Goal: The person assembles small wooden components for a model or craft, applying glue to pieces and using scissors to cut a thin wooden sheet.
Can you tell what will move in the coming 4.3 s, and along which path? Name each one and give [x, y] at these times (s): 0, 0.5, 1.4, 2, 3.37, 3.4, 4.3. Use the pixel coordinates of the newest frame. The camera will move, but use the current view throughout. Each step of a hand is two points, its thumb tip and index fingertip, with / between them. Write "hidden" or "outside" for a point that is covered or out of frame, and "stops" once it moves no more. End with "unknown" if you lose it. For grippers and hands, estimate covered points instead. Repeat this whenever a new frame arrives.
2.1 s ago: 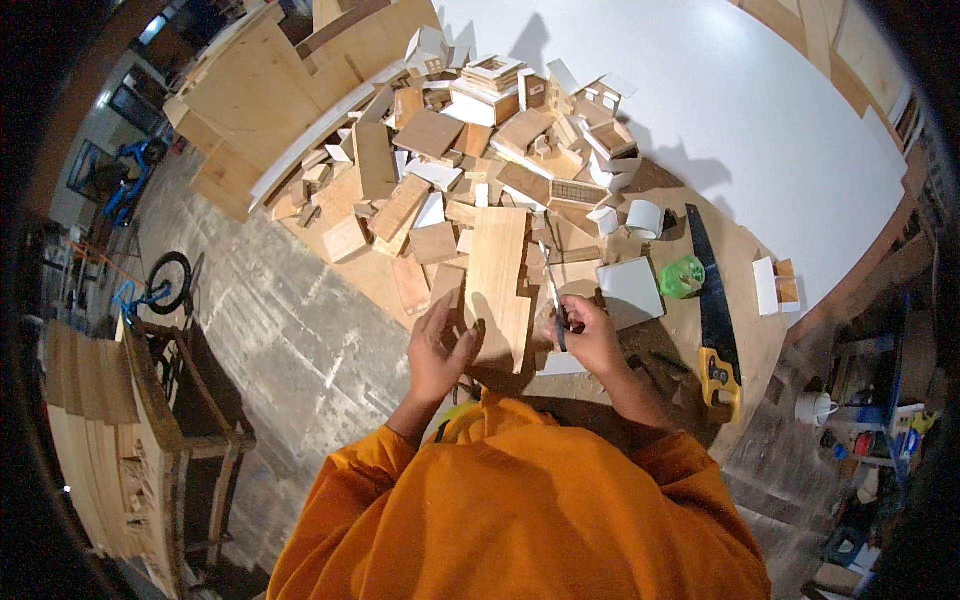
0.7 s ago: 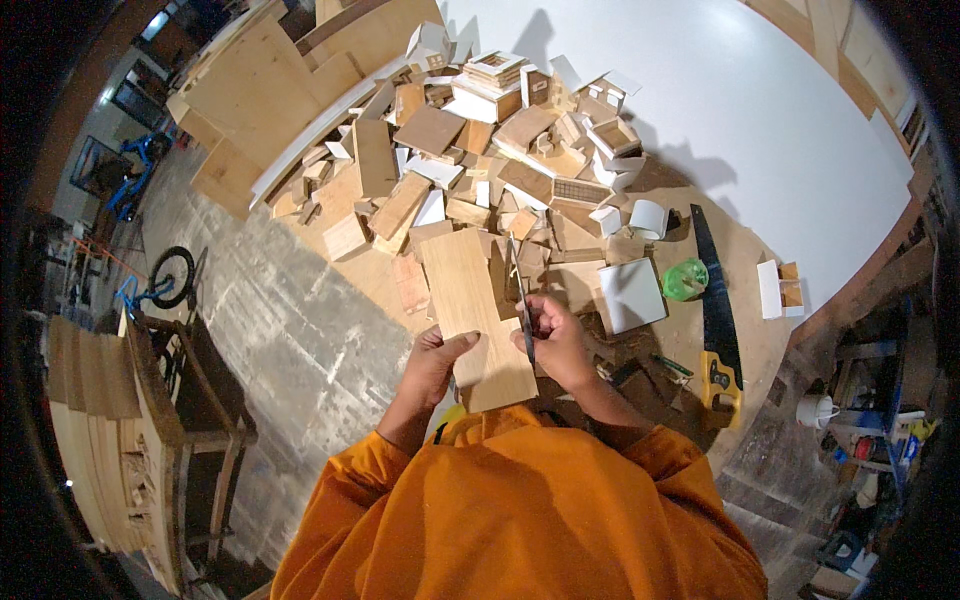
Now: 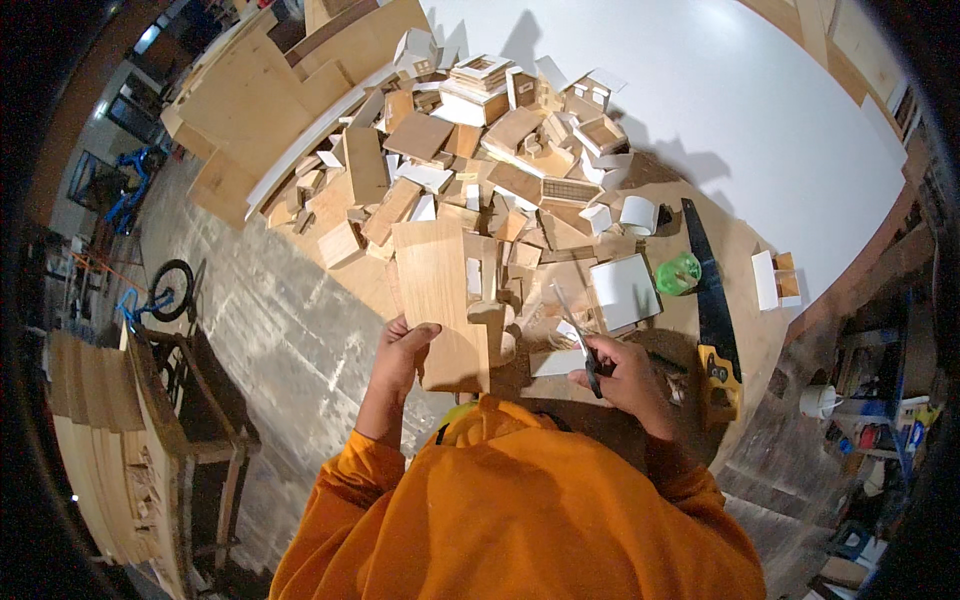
black-handled scissors: [582, 343] [563, 344] [576, 338] [570, 342] [590, 325] stops
long thin wooden sheet: [439, 306] [470, 319] [471, 323] [455, 313] [415, 307] [419, 307] [465, 294]
left hand: [432, 325]/[435, 318] [460, 327]/[463, 315] [460, 326]/[464, 311] [444, 320]/[447, 323] [402, 322]/[406, 317] [405, 320]/[409, 316] [452, 305]/[450, 308]
right hand: [571, 376]/[582, 347] [555, 375]/[569, 349] [563, 372]/[577, 339] [562, 373]/[576, 347] [586, 353]/[602, 319] [585, 352]/[602, 319] [580, 356]/[598, 327]

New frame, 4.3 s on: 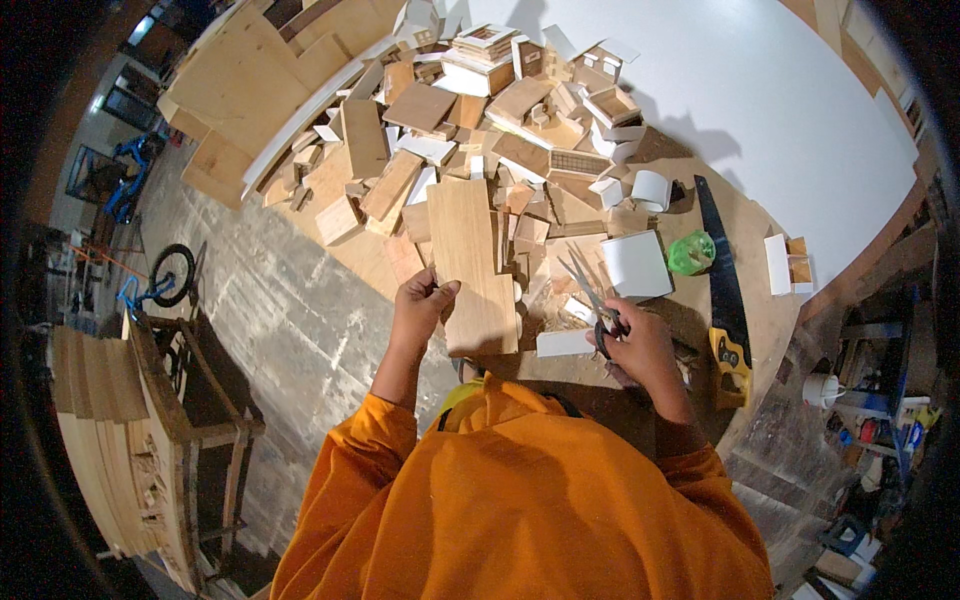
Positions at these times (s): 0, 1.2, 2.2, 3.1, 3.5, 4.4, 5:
black-handled scissors: [598, 307] [566, 353] [571, 361] [583, 372] [589, 371] [595, 367] [607, 327]
long thin wooden sheet: [470, 270] [534, 304] [542, 306] [558, 315] [565, 311] [575, 307] [608, 286]
left hand: [456, 281]/[453, 285] [503, 327]/[508, 297] [513, 333]/[520, 298] [531, 337]/[543, 301] [541, 334]/[539, 261] [551, 331]/[550, 261] [525, 319]/[526, 257]
right hand: [589, 336]/[607, 306] [573, 391]/[566, 363] [578, 400]/[573, 371] [575, 397]/[577, 371] [578, 391]/[576, 365] [579, 383]/[579, 365] [602, 359]/[609, 331]

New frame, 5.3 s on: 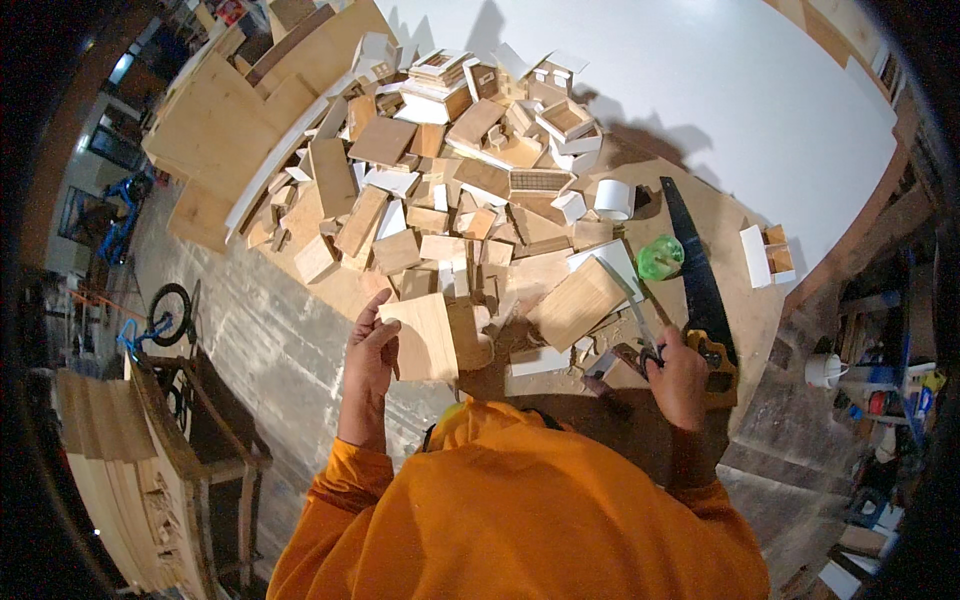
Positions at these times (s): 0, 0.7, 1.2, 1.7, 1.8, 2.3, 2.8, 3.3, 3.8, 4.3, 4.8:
square wooden piece: [418, 339] [465, 363] [470, 367] [464, 338] [464, 338] [466, 337] [463, 338] [561, 317] [550, 323] [613, 365] [612, 369]
left hand: [397, 324]/[390, 294] [443, 348]/[444, 331] [447, 373]/[452, 368] [444, 344]/[443, 349] [444, 344]/[444, 349] [447, 344]/[446, 349] [445, 347]/[443, 353] [434, 348]/[433, 348] [447, 343]/[437, 316] [443, 341]/[432, 314] [441, 336]/[431, 309]
right hand: [649, 360]/[659, 338] [537, 373]/[542, 359] [505, 375]/[513, 377] [500, 340]/[511, 342] [500, 338]/[511, 342] [503, 337]/[514, 341] [499, 341]/[511, 342] [599, 329]/[605, 328] [588, 328]/[597, 321] [633, 340]/[633, 333] [605, 302]/[616, 275]

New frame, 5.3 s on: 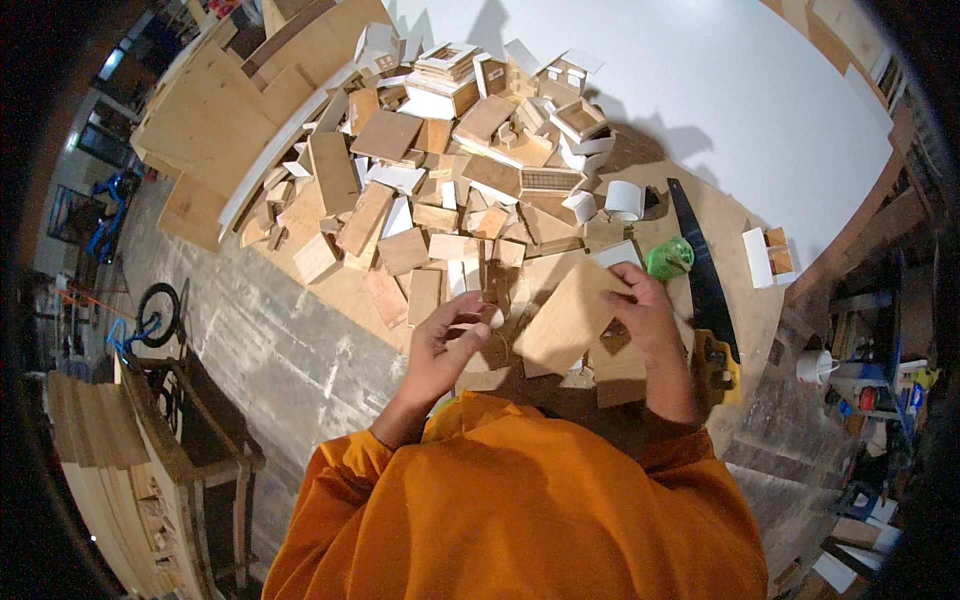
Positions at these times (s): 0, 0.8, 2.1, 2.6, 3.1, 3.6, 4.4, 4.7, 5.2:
black-handled scissors: [663, 343] [663, 343] [657, 336] [687, 321] [576, 389] [574, 394] [578, 379] [545, 392] [585, 340]
long thin wooden sheet: [570, 316] [541, 344] [392, 301] [447, 313] [516, 319] [516, 324] [440, 304] [472, 313] [541, 338]
left hand: [485, 330]/[478, 297] [521, 348]/[529, 338] [415, 321]/[412, 305] [457, 331]/[457, 314] [525, 340]/[527, 333] [526, 345]/[529, 333] [453, 323]/[451, 329] [477, 333]/[482, 327] [531, 370]/[538, 356]
right hand: [595, 294]/[596, 277] [568, 325]/[570, 303] [658, 364]/[667, 337] [678, 360]/[690, 331] [579, 436]/[578, 402] [578, 438]/[577, 405] [573, 415]/[578, 383] [556, 433]/[554, 400] [561, 376]/[570, 337]

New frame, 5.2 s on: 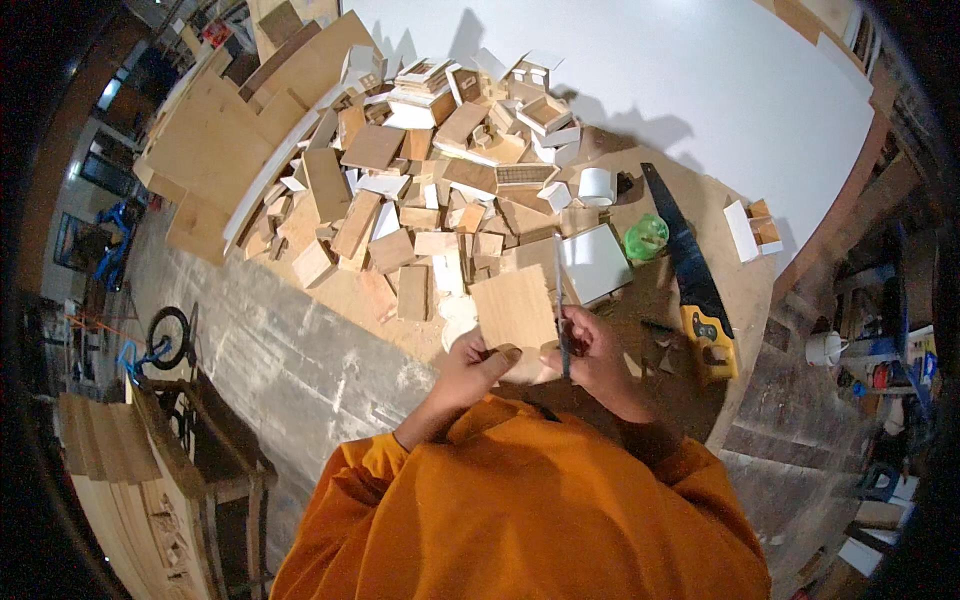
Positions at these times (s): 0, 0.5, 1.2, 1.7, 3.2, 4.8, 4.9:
black-handled scissors: [562, 318] [574, 371] [579, 309] [552, 378] [551, 379] [557, 368] [557, 368]
long thin wooden sheet: [518, 318] [465, 305] [497, 316] [467, 302] [485, 306] [522, 322] [523, 322]
left hand: [513, 352]/[519, 339] [479, 329]/[485, 322] [528, 347]/[521, 319] [494, 323]/[491, 308] [508, 333]/[506, 314] [530, 330]/[534, 321] [530, 330]/[535, 321]
right hand: [541, 355]/[549, 318] [566, 392]/[566, 360] [550, 322]/[562, 298] [553, 425]/[556, 383] [546, 428]/[553, 399] [537, 414]/[562, 395] [538, 413]/[560, 393]

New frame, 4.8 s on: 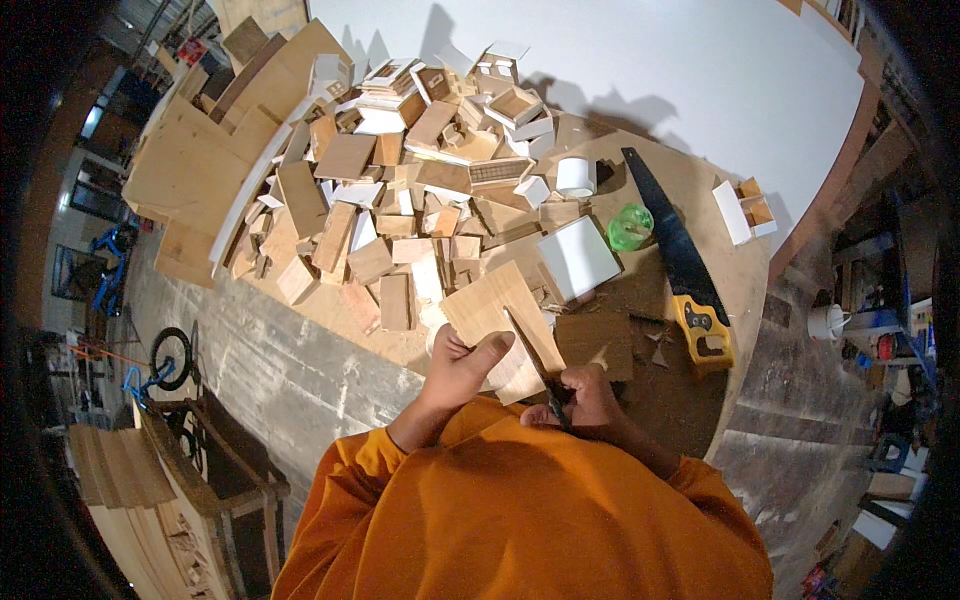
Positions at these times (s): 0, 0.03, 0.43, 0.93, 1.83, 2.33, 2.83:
black-handled scissors: [542, 372] [542, 372] [544, 364] [548, 365] [582, 315] [612, 306] [614, 308]
long thin wooden sheet: [501, 328] [502, 328] [510, 331] [517, 336] [526, 345] [511, 312] [508, 304]
narrow wooden strip: hidden hidden hidden [554, 327] [591, 134] [591, 134] [611, 152]
left hand: [510, 336]/[514, 326] [510, 336]/[515, 326] [520, 343]/[524, 327] [528, 350]/[533, 330] [536, 348]/[539, 339] [519, 321]/[520, 323] [449, 319]/[438, 295]
right hand: [525, 419]/[550, 398] [526, 418]/[549, 396] [522, 416]/[530, 381] [535, 395]/[539, 371] [568, 354]/[592, 339] [622, 352]/[640, 294] [629, 164]/[632, 148]

